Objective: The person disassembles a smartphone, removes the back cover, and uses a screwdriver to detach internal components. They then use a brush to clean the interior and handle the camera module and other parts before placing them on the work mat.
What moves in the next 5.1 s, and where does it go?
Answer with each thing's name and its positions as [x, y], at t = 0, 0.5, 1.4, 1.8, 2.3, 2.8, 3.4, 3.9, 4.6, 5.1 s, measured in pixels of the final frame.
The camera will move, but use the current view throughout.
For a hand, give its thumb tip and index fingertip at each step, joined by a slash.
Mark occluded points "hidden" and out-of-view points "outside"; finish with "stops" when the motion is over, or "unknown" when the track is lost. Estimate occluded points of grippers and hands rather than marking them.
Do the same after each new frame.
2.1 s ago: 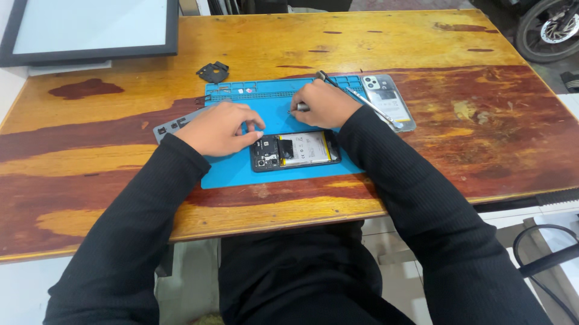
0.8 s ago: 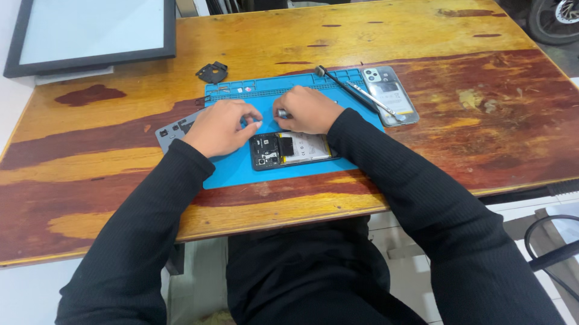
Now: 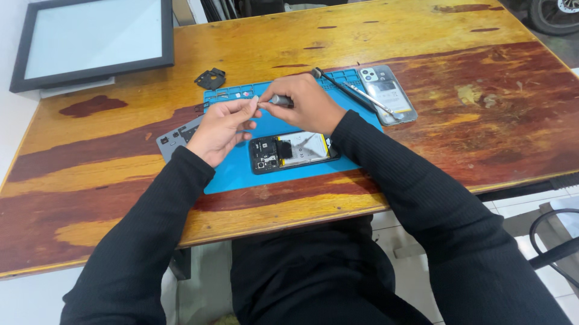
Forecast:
silver precision screwdriver: [281, 101] [289, 77] [275, 78] [275, 76] [282, 74] [272, 106] [267, 114] [268, 113] [267, 112] [305, 97]
left hand: [252, 102]/[261, 110] [245, 92]/[251, 106] [238, 87]/[246, 102] [242, 90]/[249, 104] [256, 108]/[266, 112] [259, 146]/[271, 139] [256, 143]/[268, 136] [248, 132]/[262, 122] [250, 132]/[261, 122] [256, 132]/[264, 123]
right hand: [264, 107]/[264, 101] [273, 79]/[271, 83] [276, 75]/[276, 70] [273, 80]/[273, 65] [279, 75]/[295, 47] [269, 110]/[273, 85] [264, 106]/[268, 97] [265, 101]/[272, 96] [260, 108]/[275, 96] [296, 107]/[295, 102]

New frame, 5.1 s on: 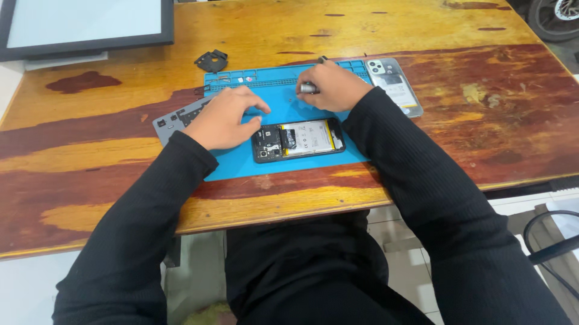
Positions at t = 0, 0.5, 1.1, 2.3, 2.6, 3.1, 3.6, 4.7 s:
silver precision screwdriver: [309, 88] [300, 91] [301, 85] [292, 73] [298, 60] [286, 66] [287, 65] [289, 101]
left hand: [258, 122]/[266, 113] [259, 121]/[264, 112] [263, 113]/[264, 108] [251, 74]/[255, 91] [245, 70]/[251, 89] [247, 73]/[251, 88] [247, 73]/[253, 89] [272, 158]/[282, 148]
right hand: [300, 99]/[299, 94] [294, 101]/[292, 98] [289, 96]/[293, 92] [278, 80]/[281, 76] [288, 69]/[291, 58] [290, 67]/[288, 54] [291, 67]/[289, 56] [281, 101]/[295, 74]

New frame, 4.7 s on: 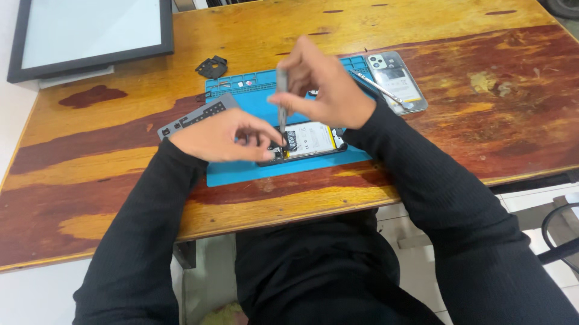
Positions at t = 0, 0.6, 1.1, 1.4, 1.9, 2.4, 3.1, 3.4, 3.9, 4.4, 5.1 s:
silver precision screwdriver: [282, 99] [274, 128] [274, 129] [274, 128] [276, 129] [272, 129] [274, 131] [271, 130] [304, 61] [300, 86] [279, 93]
left hand: [270, 158]/[281, 147] [264, 165]/[276, 156] [266, 162]/[273, 157] [265, 160]/[275, 155] [267, 161]/[276, 156] [246, 136]/[256, 123] [246, 133]/[256, 120] [263, 131]/[263, 119] [274, 135]/[263, 123] [262, 119]/[259, 116] [260, 89]/[268, 100]
right hand: [274, 100]/[287, 72] [267, 129]/[273, 103] [270, 133]/[277, 109] [269, 131]/[276, 107] [271, 132]/[278, 108] [266, 133]/[281, 116] [270, 126]/[282, 114] [271, 138]/[277, 115] [303, 69]/[294, 40] [295, 94]/[297, 90] [272, 103]/[268, 94]

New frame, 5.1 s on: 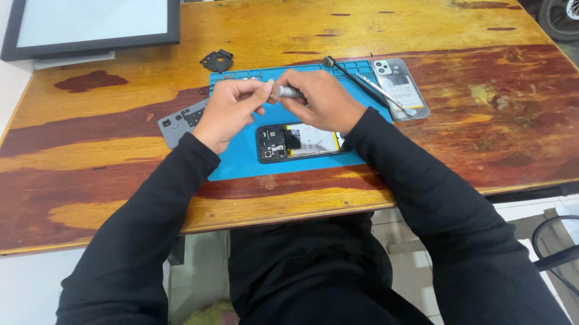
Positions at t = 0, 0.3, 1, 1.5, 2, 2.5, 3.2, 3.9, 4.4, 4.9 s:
silver precision screwdriver: [288, 92] [285, 89] [305, 63] [303, 60] [294, 71] [293, 72] [299, 67] [346, 95] [342, 100] [339, 105]
left hand: [270, 87]/[276, 98] [265, 82]/[276, 96] [262, 77]/[262, 100] [250, 69]/[251, 92] [253, 71]/[254, 92] [254, 71]/[255, 93] [262, 80]/[264, 96] [315, 142]/[328, 132] stops
right hand: [281, 102]/[278, 92] [281, 97]/[278, 83] [291, 70]/[297, 65] [303, 64]/[304, 47] [296, 77]/[294, 58] [295, 77]/[295, 60] [298, 69]/[302, 52] [339, 92]/[345, 78] [336, 99]/[339, 83] [334, 106]/[335, 97]

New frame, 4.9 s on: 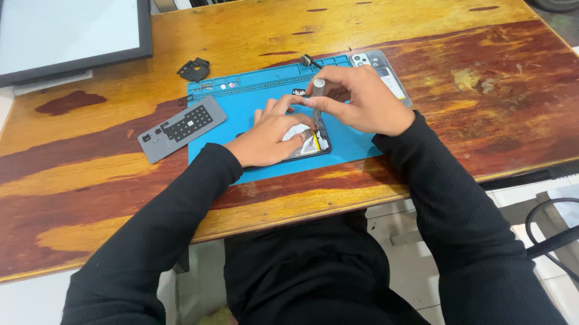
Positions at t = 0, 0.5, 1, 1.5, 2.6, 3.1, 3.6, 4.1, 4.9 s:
silver precision screwdriver: [318, 102] [324, 99] [319, 104] [324, 104] [323, 104] [319, 105] [317, 78] [306, 90] [305, 93]
left hand: [302, 140]/[313, 131] [288, 110]/[299, 98] [271, 103]/[271, 97] [267, 102]/[266, 100] [271, 106]/[264, 103] [269, 99]/[261, 99] [270, 97]/[271, 109] [263, 89]/[269, 101] [265, 89]/[270, 103]
right hand: [312, 104]/[313, 94] [318, 102]/[314, 97] [313, 112]/[308, 104] [317, 111]/[316, 107] [316, 112]/[314, 102] [309, 111]/[306, 101] [315, 85]/[309, 59] [309, 97]/[301, 78] [307, 99]/[301, 83]

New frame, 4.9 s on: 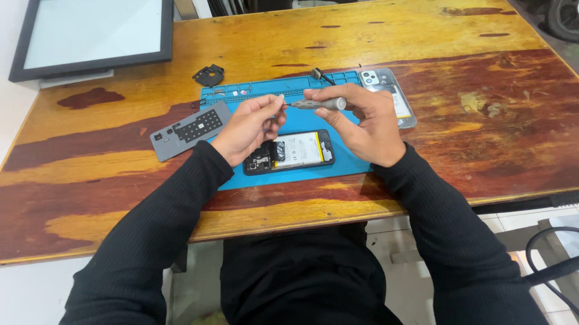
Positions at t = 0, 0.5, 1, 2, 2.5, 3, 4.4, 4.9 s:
silver precision screwdriver: [318, 105] [321, 102] [316, 97] [274, 117] [272, 121] [269, 130] [274, 130] [271, 136]
left hand: [279, 98]/[282, 111] [281, 100]/[284, 113] [280, 108]/[281, 115] [260, 162]/[272, 150] [262, 163]/[272, 151] [260, 162]/[271, 150] [277, 115]/[279, 113] [272, 116]/[275, 107]
right hand: [321, 111]/[316, 95] [322, 110]/[318, 93] [319, 101]/[317, 84] [269, 119]/[269, 95] [268, 124]/[265, 101] [266, 131]/[260, 108] [269, 132]/[270, 115] [265, 139]/[265, 119]

